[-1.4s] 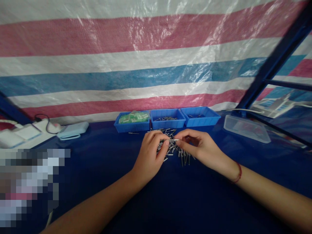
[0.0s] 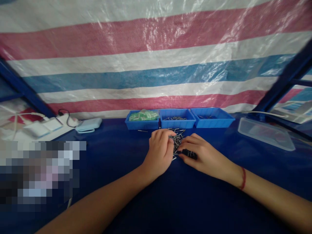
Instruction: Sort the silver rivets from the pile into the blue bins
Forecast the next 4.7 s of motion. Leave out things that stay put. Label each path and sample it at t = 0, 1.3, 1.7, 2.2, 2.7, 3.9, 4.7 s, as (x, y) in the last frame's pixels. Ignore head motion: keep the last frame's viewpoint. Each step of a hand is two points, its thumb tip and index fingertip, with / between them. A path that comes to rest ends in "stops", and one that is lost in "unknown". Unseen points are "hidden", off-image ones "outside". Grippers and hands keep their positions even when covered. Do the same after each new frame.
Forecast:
silver rivet: hidden (180, 145) (180, 144) (184, 139) hidden hidden hidden
left hand: (170, 139)/(176, 137) (178, 142)/(179, 144) (177, 141)/(180, 142) (178, 142)/(180, 142) (176, 140)/(178, 139) (169, 156)/(171, 158) (172, 154)/(175, 152)
right hand: (181, 155)/(178, 155) (180, 147)/(177, 148) (181, 145)/(179, 145) (190, 137)/(190, 139) (210, 116)/(210, 113) (179, 159)/(174, 158) (177, 159)/(173, 163)

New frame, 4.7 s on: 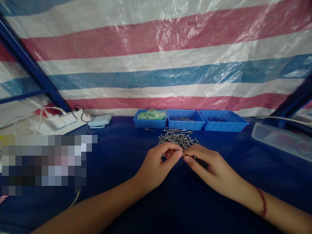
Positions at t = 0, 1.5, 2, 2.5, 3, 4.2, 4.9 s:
silver rivet: (183, 154) (197, 137) hidden hidden hidden hidden hidden
silver rivet: hidden hidden (170, 158) (175, 159) (177, 159) (183, 156) (182, 158)
left hand: (180, 153)/(183, 152) (178, 153)/(181, 143) (169, 158)/(171, 156) (171, 158)/(171, 160) (173, 159)/(171, 162) (183, 159)/(184, 161) (185, 161)/(185, 163)
right hand: (186, 159)/(180, 162) (205, 137)/(204, 142) (218, 122)/(216, 119) (194, 148)/(189, 145) (190, 152)/(185, 151) (186, 155)/(185, 156) (187, 158)/(183, 158)

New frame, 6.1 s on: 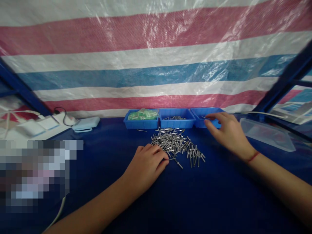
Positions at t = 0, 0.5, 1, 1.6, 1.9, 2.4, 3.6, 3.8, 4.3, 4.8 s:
silver rivet: hidden (175, 156) (174, 155) (170, 154) (171, 154) (182, 138) hidden hidden hidden hidden
silver rivet: hidden hidden hidden hidden hidden hidden (157, 163) (161, 167) (170, 171) (177, 160)
left hand: (167, 161)/(167, 162) (173, 157)/(174, 157) (176, 159)/(177, 161) (171, 157)/(172, 155) (173, 156)/(172, 155) (171, 154)/(171, 149) (156, 159)/(159, 160) (160, 164)/(163, 164) (167, 169)/(167, 169) (171, 157)/(172, 158)
right hand: (205, 121)/(204, 118) (178, 159)/(173, 156) (178, 156)/(174, 156) (178, 154)/(175, 154) (178, 153)/(174, 154) (187, 140)/(184, 141) (181, 150)/(177, 150) (180, 153)/(175, 153) (179, 155)/(174, 154) (179, 159)/(175, 161)

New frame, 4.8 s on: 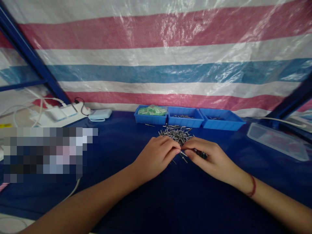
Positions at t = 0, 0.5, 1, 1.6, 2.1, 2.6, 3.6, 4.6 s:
silver rivet: (183, 153) (182, 152) (182, 151) (182, 149) (184, 146) (224, 109) hidden hidden
silver rivet: hidden hidden hidden hidden hidden hidden (174, 160) (184, 149)
left hand: (179, 150)/(179, 152) (180, 149)/(181, 146) (181, 149)/(182, 147) (179, 147)/(182, 146) (178, 148)/(181, 147) (177, 148)/(180, 137) (171, 156)/(172, 157) (184, 153)/(184, 152)
right hand: (186, 152)/(182, 154) (182, 160)/(179, 159) (181, 157)/(178, 160) (183, 152)/(181, 152) (188, 148)/(186, 147) (222, 116)/(221, 117) (190, 145)/(185, 143) (188, 149)/(185, 149)

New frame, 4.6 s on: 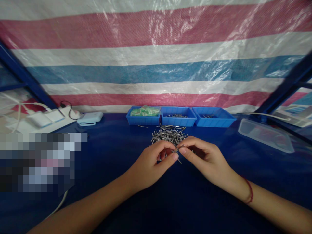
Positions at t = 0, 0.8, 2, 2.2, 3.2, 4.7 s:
left hand: (177, 154)/(177, 154) (173, 152)/(171, 149) (172, 150)/(171, 152) (173, 151)/(173, 154) (173, 154)/(173, 153) (179, 168)/(174, 167)
right hand: (180, 151)/(177, 151) (179, 153)/(175, 154) (175, 157)/(173, 153) (176, 155)/(174, 154) (180, 151)/(178, 151) (186, 138)/(191, 149)

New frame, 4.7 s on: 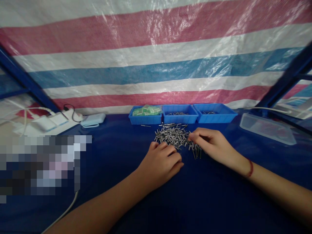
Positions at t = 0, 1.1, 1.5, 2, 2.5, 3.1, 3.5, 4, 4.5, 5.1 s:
silver rivet: hidden (181, 146) (180, 148) (177, 147) (185, 124) hidden hidden hidden hidden hidden
silver rivet: hidden hidden hidden hidden hidden hidden (155, 142) (172, 146) (180, 148) (178, 147)
left hand: (183, 164)/(178, 163) (179, 148)/(181, 149) (181, 151)/(181, 154) (179, 150)/(179, 150) (173, 146)/(172, 136) (163, 153)/(155, 152) (156, 146)/(158, 143) (170, 145)/(172, 146) (181, 152)/(182, 155) (178, 151)/(179, 150)
right hand: (189, 135)/(194, 146) (184, 147)/(180, 146) (184, 149)/(180, 148) (184, 148)/(180, 147) (193, 130)/(189, 132) (192, 127)/(192, 135) (184, 146)/(183, 151) (182, 148)/(178, 148) stops

